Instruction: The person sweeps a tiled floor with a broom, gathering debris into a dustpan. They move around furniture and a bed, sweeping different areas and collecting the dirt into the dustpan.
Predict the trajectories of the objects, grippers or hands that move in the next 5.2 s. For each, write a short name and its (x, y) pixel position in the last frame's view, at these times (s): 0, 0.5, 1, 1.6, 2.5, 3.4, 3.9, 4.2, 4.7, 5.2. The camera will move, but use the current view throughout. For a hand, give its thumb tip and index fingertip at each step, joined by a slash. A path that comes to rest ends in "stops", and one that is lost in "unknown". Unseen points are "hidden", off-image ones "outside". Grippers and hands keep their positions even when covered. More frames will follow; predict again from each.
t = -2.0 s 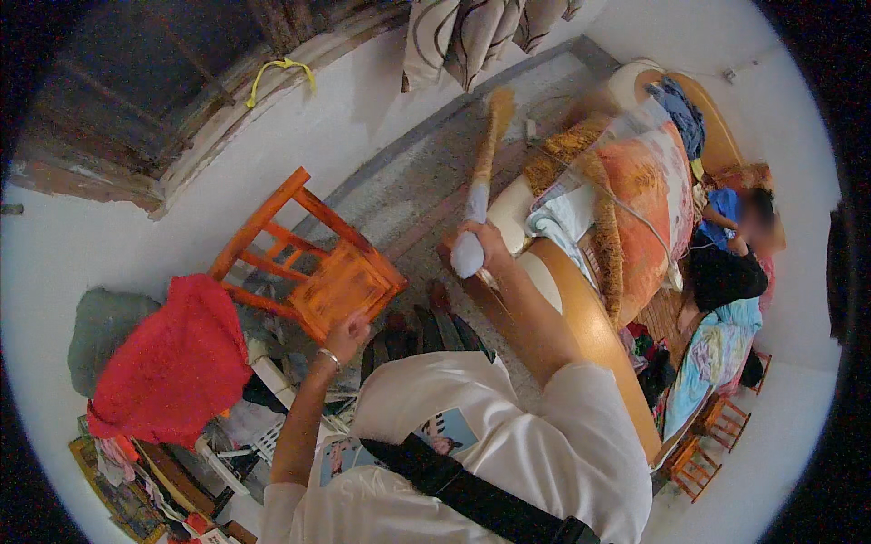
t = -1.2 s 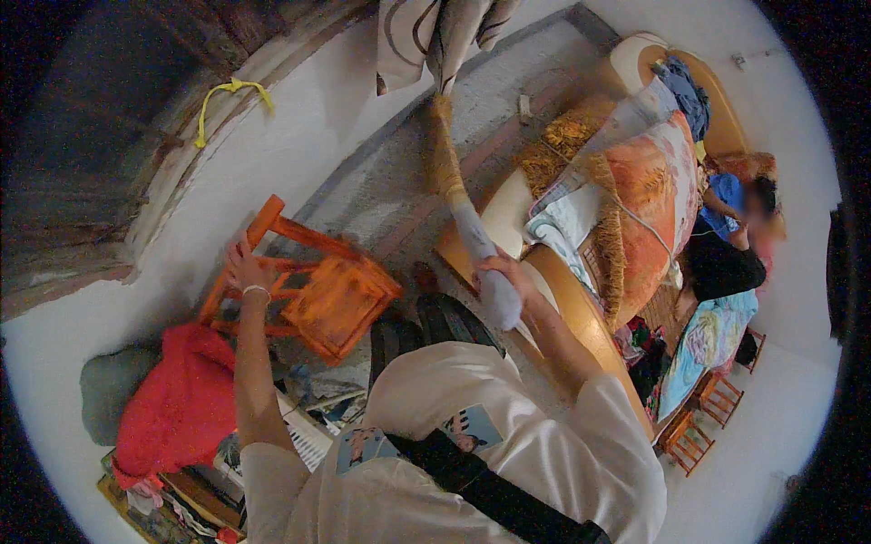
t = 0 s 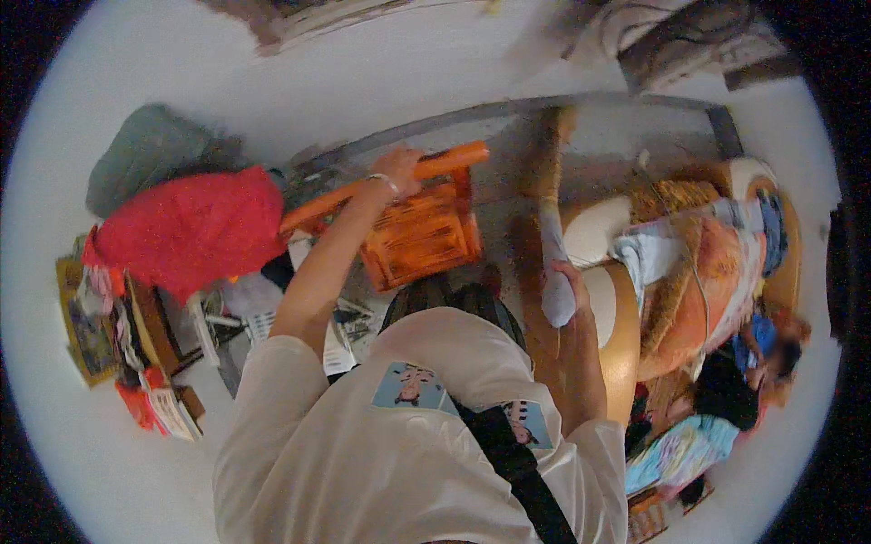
straw broom with white handle: (548, 201) (557, 225) (545, 242) (477, 314) (447, 295) (497, 420) (488, 418) (435, 361) (468, 371) (500, 435)
orange wooden chair: (408, 218) (424, 264) (447, 345) (431, 426) (428, 464) (436, 487) (436, 495) stops
left hand: (412, 185)/(419, 154) (443, 289)/(448, 264) (448, 361)/(435, 336) (450, 447)/(441, 431) (439, 490)/(422, 480) (440, 506)/(426, 501) (443, 508)/(432, 499) (446, 505)/(437, 497) (447, 510)/(439, 504) (441, 513)/(427, 507)
right hand: (557, 262)/(548, 259) (555, 273)/(552, 261) (551, 274)/(545, 271) (492, 344)/(491, 336) (513, 337)/(502, 303) (582, 446)/(568, 416) (561, 447)/(554, 417) (500, 387)/(487, 360) (562, 389)/(537, 365) (602, 458)/(590, 429)

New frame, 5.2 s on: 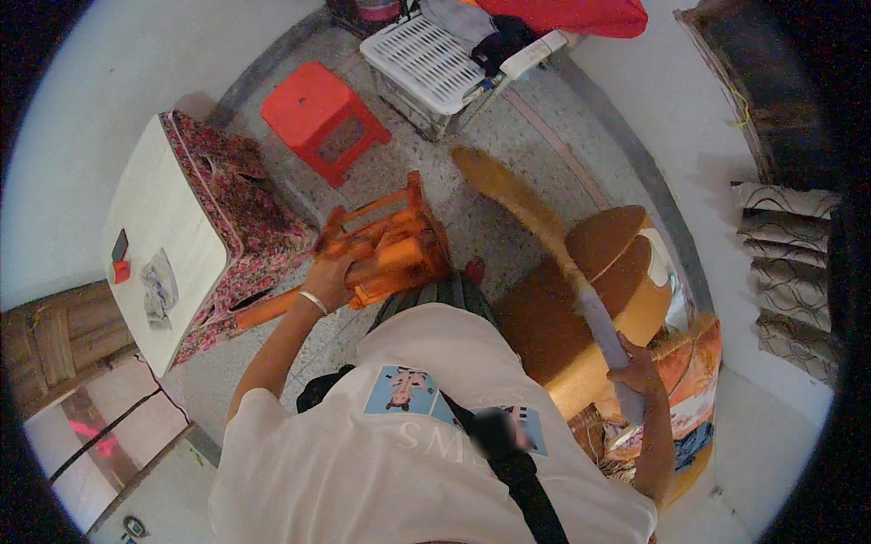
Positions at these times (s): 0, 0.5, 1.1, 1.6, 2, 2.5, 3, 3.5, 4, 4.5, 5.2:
straw broom with white handle: (558, 252) (564, 226) (571, 205) (562, 200) (562, 199) (592, 209) (567, 183) (525, 158) stops
orange wooden chair: (381, 252) (362, 252) (371, 230) (361, 222) (347, 222) (360, 219) (344, 223) (328, 221) (336, 226) (330, 227) (339, 258)
red plastic stool: (321, 120) (321, 120) (321, 120) (321, 120) (321, 120) (321, 120) (321, 120) (321, 120) (321, 118) (298, 129) (251, 100)
left hand: (352, 287)/(355, 257) (331, 288)/(329, 266) (333, 272)/(320, 248) (337, 276)/(321, 255) (340, 287)/(327, 270) (333, 287)/(324, 260) (339, 284)/(329, 268) (337, 285)/(326, 260) (350, 312)/(344, 304) (342, 315)/(334, 310) (350, 326)/(338, 313)
right hand: (611, 376)/(619, 334) (588, 336)/(599, 293) (639, 305)/(642, 269) (629, 295)/(624, 261) (631, 286)/(623, 251) (669, 288)/(664, 247) (595, 224)/(595, 185) (399, 110)/(396, 96) (336, 87)/(351, 84) (291, 103)/(299, 106) (240, 78)/(264, 52)

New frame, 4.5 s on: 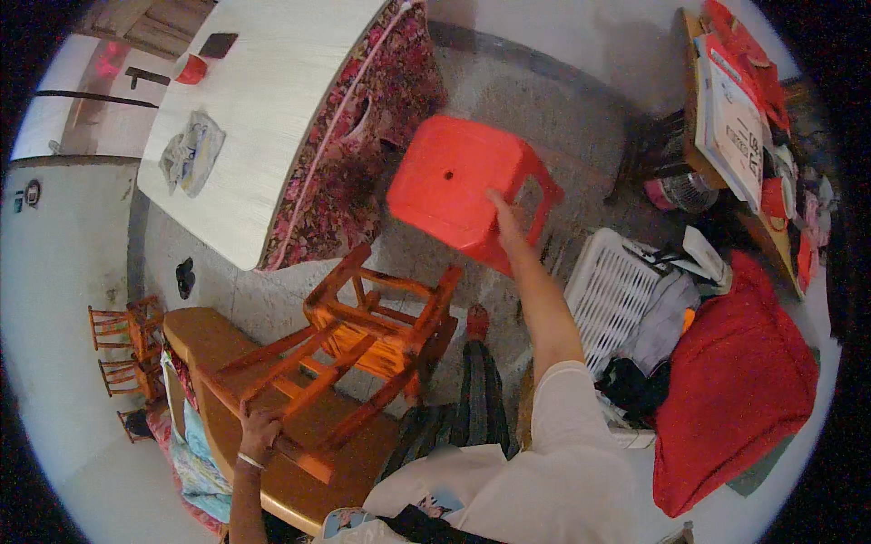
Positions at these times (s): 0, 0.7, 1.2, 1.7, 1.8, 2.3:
orange wooden chair: (354, 347) (325, 391) (329, 416) (395, 404) (428, 392) (511, 239)
red plastic stool: (470, 190) (439, 253) outside outside outside (668, 539)
left hand: (280, 431)/(280, 426) (282, 417)/(283, 411) (321, 426)/(329, 416) (381, 379)/(391, 362) (400, 363)/(412, 340) (529, 174)/(532, 145)
right hand: (493, 192)/(497, 192) (439, 337)/(522, 312) outside outside outside outside

